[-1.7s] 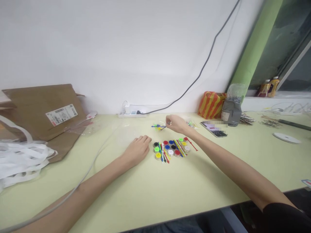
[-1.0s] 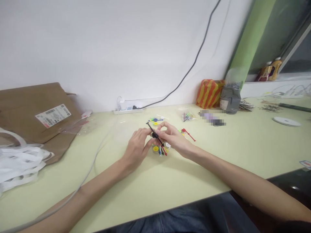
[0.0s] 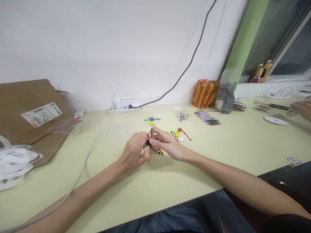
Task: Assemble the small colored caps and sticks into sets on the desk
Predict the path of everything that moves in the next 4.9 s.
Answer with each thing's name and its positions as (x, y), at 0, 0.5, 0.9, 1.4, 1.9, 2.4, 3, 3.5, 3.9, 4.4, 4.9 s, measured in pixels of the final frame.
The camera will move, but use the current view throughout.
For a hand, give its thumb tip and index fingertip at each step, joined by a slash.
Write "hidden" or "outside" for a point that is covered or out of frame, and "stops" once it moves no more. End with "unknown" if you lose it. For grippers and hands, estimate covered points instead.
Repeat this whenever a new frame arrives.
black stick: (152, 137) (153, 134) (152, 137) (158, 133) (165, 124) (189, 125) (186, 127) (185, 126) (192, 135) (194, 131) (191, 133)
black cap: (148, 143) (149, 142) (144, 145) (147, 138) (153, 129) (186, 127) (183, 133) stops
left hand: (148, 146)/(150, 147) (151, 143)/(150, 142) (148, 146)/(148, 149) (149, 141)/(149, 134) (150, 141)/(149, 121) (137, 135)/(141, 128) (139, 137)/(143, 132) stops
right hand: (149, 140)/(154, 142) (151, 138)/(151, 142) (150, 141)/(156, 144) (148, 138)/(152, 139) (157, 129)/(156, 130) (189, 129)/(187, 128) (186, 133)/(184, 133) (189, 128)/(187, 128) (192, 134)/(195, 134) (195, 132)/(194, 131) (194, 134)/(195, 134)

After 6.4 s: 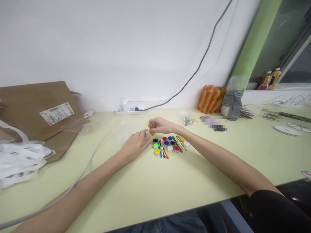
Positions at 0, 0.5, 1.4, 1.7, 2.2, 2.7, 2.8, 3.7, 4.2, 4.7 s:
yellow cap: (150, 131) (149, 136) (150, 137) (151, 138) (151, 138) (151, 138) (152, 139) (147, 135) (184, 127) (197, 143)
yellow stick: (149, 126) (153, 123) (197, 122) (195, 126) (197, 136) (197, 139) stops
left hand: (151, 141)/(149, 134) (149, 138)/(148, 140) (152, 139)/(150, 141) (152, 140)/(150, 141) (152, 140)/(150, 141) (153, 141)/(151, 141) (154, 142)/(151, 141) (152, 138)/(145, 137) (149, 139)/(152, 132) (149, 140)/(154, 133)
right hand: (151, 131)/(151, 131) (150, 132)/(152, 133) (198, 128)/(195, 124) (196, 131)/(193, 128) (196, 136)/(197, 137) (188, 128)/(186, 128) (181, 127)/(177, 126) (149, 137)/(148, 136) (186, 127)/(184, 126) (197, 145)/(197, 144)

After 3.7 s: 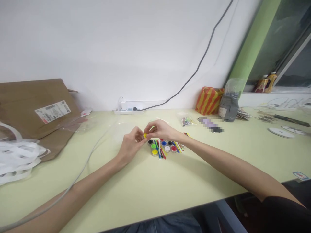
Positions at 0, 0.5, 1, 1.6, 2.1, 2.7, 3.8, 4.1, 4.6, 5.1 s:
yellow cap: (145, 135) (182, 127) (194, 144) (191, 143) stops
blue cap: (156, 122) (156, 122) (156, 122) (156, 122) (156, 122) (155, 125) (153, 139) (152, 141) (153, 141) (155, 144)
blue stick: (156, 122) (156, 122) (156, 122) (156, 122) (156, 122) (154, 124) (155, 137) (157, 141) (156, 139) (156, 138)
left hand: (150, 138)/(143, 137) (146, 139)/(150, 132) (147, 140)/(152, 134) (147, 140)/(152, 136) (147, 142)/(153, 138) (147, 141)/(152, 140) (153, 142)/(155, 138) (154, 144)/(155, 140) (153, 144)/(155, 142) (154, 146)/(155, 144)
right hand: (147, 138)/(146, 137) (183, 128)/(182, 127) (195, 146)/(194, 145) (192, 145)/(194, 142) (179, 128)/(176, 127) (159, 126)/(159, 126) (158, 141)/(156, 139) (154, 144)/(153, 139) (157, 141)/(156, 141) (155, 142)/(158, 144)

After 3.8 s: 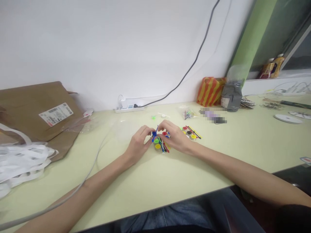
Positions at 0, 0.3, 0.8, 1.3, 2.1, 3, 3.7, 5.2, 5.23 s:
blue cap: (154, 134) (153, 136) (155, 136) (156, 138) (157, 137) (148, 131) (161, 125) (194, 125) (194, 125)
blue stick: (156, 131) (158, 136) (157, 134) (157, 133) (159, 131) (168, 125) (172, 120) (194, 116) (194, 116)
left hand: (155, 137)/(156, 133) (156, 139)/(156, 135) (155, 139)/(157, 136) (156, 141)/(157, 139) (157, 140)/(158, 139) (150, 134)/(150, 131) (156, 137)/(155, 127) (148, 136)/(146, 139) (147, 136)/(146, 139)
right hand: (159, 135)/(158, 134) (156, 138)/(154, 134) (158, 136)/(158, 136) (156, 137)/(160, 138) (158, 137)/(160, 133) (161, 127)/(162, 128) (162, 124)/(164, 126) (193, 119)/(194, 121) (193, 118)/(195, 120)

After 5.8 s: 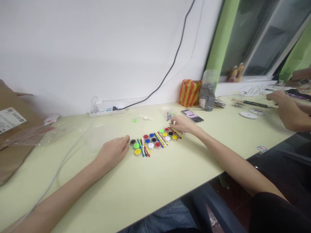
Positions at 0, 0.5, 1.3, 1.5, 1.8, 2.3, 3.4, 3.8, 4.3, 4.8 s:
green cap: (136, 120) (136, 120) (136, 120) (136, 120) (136, 120) (136, 138) (134, 143) (133, 146) (132, 151) (132, 142)
green stick: (136, 120) (136, 120) (136, 120) (136, 120) (136, 120) (138, 136) (134, 142) (134, 139) (136, 141) (140, 138)
left hand: (127, 143)/(126, 147) (127, 143)/(126, 147) (126, 145)/(127, 148) (126, 145)/(128, 147) (125, 145)/(127, 147) (134, 143)/(136, 134) (135, 146)/(134, 139) (136, 148)/(135, 145) (134, 152)/(136, 150) (136, 145)/(134, 140)
right hand: (172, 126)/(172, 129) (171, 125)/(172, 128) (139, 124)/(135, 118) (133, 125)/(132, 123) (134, 124)/(132, 121) (138, 142)/(131, 132) (135, 145)/(133, 146) (132, 146)/(136, 146) (135, 145)/(143, 146) (132, 144)/(137, 144)

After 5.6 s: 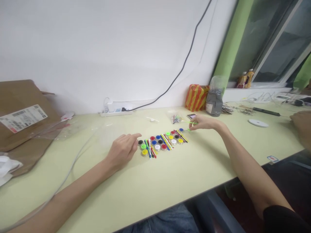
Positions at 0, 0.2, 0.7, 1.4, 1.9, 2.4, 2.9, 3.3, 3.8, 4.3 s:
green cap: (190, 127) (187, 134) (187, 132) hidden hidden (183, 134) (183, 134) (183, 134) (183, 134) hidden
green stick: (193, 123) (190, 127) (190, 125) (179, 123) (182, 135) (182, 136) (182, 136) (182, 136) (182, 136) hidden
white cap: (152, 120) (152, 120) (152, 120) (152, 120) (152, 120) (152, 120) (149, 126) (147, 146) (146, 151) (142, 154)
white stick: (153, 119) (153, 119) (153, 119) (153, 119) (153, 119) (153, 119) (148, 123) (148, 143) (149, 145) (160, 127)
left hand: (137, 142)/(142, 137) (137, 143)/(142, 142) (139, 143)/(142, 142) (139, 143)/(142, 143) (139, 143)/(142, 143) (139, 144)/(142, 144) (140, 143)/(142, 139) (148, 152)/(150, 145) (148, 157)/(151, 151) (144, 153)/(145, 154)
right hand: (190, 131)/(191, 131) (189, 135)/(190, 134) (186, 134)/(187, 133) (175, 129)/(178, 130) (177, 128)/(179, 131) (160, 121)/(159, 117) (149, 126)/(147, 126) (149, 149)/(150, 154) (148, 155)/(146, 159) (162, 131)/(163, 135)

